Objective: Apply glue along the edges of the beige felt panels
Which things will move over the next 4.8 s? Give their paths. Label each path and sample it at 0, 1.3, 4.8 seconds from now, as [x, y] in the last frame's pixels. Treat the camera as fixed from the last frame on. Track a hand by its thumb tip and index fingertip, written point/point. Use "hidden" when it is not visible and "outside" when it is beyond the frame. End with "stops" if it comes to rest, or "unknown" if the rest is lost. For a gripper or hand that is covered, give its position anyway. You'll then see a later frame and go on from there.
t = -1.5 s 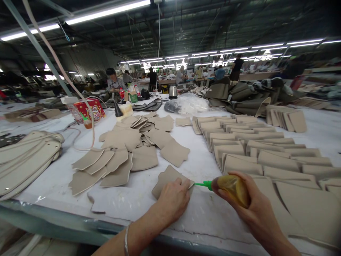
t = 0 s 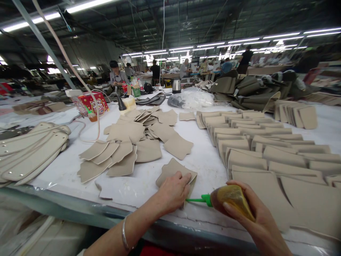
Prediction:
glue bottle with green nozzle: [230, 201] [230, 193] hidden
beige felt panel: [176, 178] [176, 177] [188, 116]
beige felt panel: [178, 146] [178, 146] [175, 175]
left hand: [189, 185]/[192, 177] [189, 184]/[193, 177] [191, 191]/[191, 186]
right hand: [226, 202]/[228, 187] [227, 190]/[231, 177] unknown

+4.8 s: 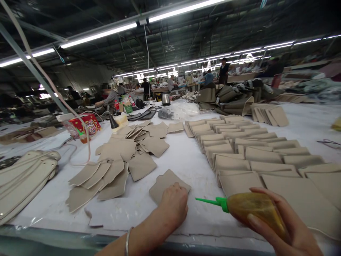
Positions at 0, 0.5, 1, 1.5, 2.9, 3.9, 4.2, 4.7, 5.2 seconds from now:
glue bottle with green nozzle: hidden [224, 197] [215, 193] [216, 194] [219, 206] [215, 216] [216, 207] [219, 209] [221, 205]
left hand: [182, 204]/[183, 198] [178, 193]/[185, 195] [181, 195]/[184, 196] [181, 194]/[184, 195] [180, 191]/[188, 187] [181, 191]/[186, 183] stops

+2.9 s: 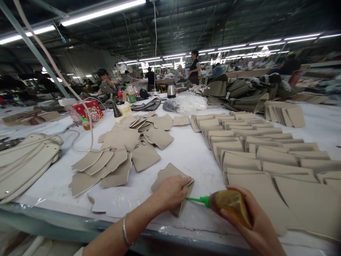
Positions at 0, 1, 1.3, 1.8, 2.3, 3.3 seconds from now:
glue bottle with green nozzle: [230, 205] [224, 215] [226, 206] [229, 208] [231, 204] [233, 201]
right hand: [224, 206]/[228, 190] [222, 214]/[225, 195] [222, 207]/[227, 189] [224, 211]/[227, 192] [226, 208]/[230, 189] [230, 199]/[232, 185]

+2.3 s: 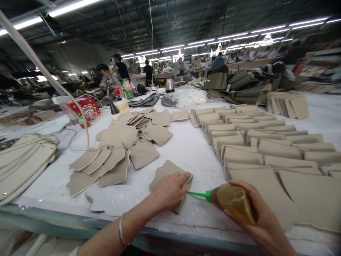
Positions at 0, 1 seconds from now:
right hand: [226, 205]/[231, 186] [231, 197]/[233, 181]

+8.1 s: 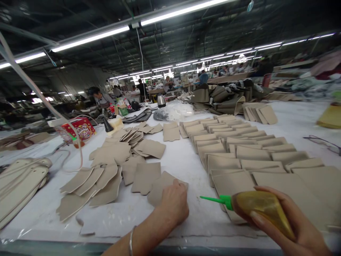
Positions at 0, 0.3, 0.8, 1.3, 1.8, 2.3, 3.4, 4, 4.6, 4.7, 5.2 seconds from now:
glue bottle with green nozzle: [258, 210] [234, 197] [212, 186] [214, 189] [216, 185] [215, 188] [214, 206] [212, 208] [218, 191] [215, 198] [218, 190]
left hand: [181, 202]/[181, 192] [176, 193]/[185, 189] [177, 192]/[186, 190] [179, 193]/[185, 192] [179, 192]/[187, 188] [178, 193]/[184, 189] [177, 195]/[182, 187] [178, 195]/[182, 188] [178, 193]/[185, 187] stops
right hand: [254, 206]/[258, 190] [230, 194]/[235, 180] [206, 188]/[211, 173] [205, 189]/[213, 175] [208, 185]/[215, 173] [209, 187]/[214, 176] [210, 206]/[213, 190] [209, 206]/[211, 190] [212, 193]/[217, 179] [210, 196]/[214, 182] [212, 192]/[217, 178]

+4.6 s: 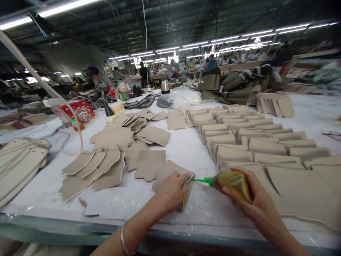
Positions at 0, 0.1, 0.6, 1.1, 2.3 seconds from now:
glue bottle with green nozzle: [232, 184] [229, 191] [233, 183] [231, 189] [232, 199]
right hand: [225, 186]/[231, 172] [224, 189]/[227, 174] [226, 185]/[232, 170] [226, 189]/[231, 175] [228, 197]/[231, 183]

